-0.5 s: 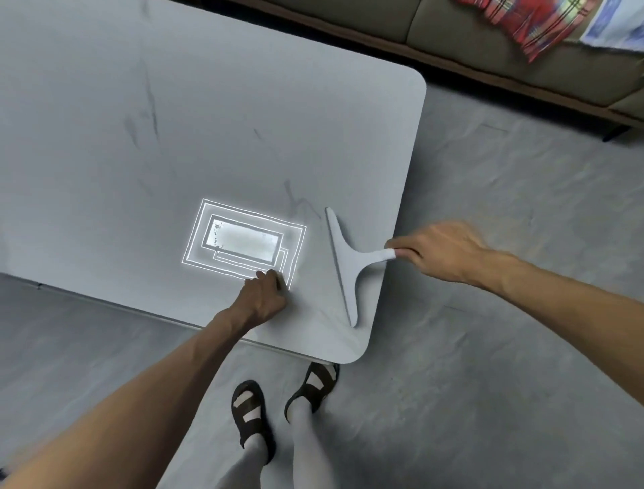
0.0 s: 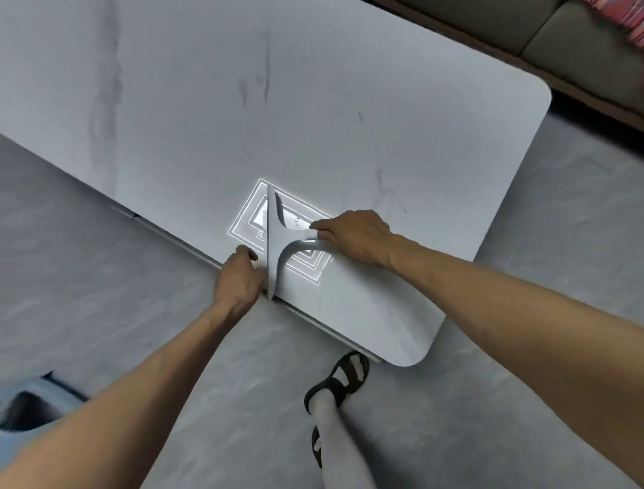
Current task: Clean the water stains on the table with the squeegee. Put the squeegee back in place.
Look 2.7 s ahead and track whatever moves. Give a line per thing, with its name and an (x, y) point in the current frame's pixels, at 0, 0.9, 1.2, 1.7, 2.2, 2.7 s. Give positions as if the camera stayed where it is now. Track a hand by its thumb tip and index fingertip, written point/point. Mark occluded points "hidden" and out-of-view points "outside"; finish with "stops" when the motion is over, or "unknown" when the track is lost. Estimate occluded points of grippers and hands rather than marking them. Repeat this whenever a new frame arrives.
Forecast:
white squeegee: (285, 239) (448, 368) outside hidden hidden outside
left hand: (259, 270)/(253, 259) (369, 460)/(369, 444) outside unknown
right hand: (325, 230)/(322, 238) (495, 401)/(485, 416) outside unknown

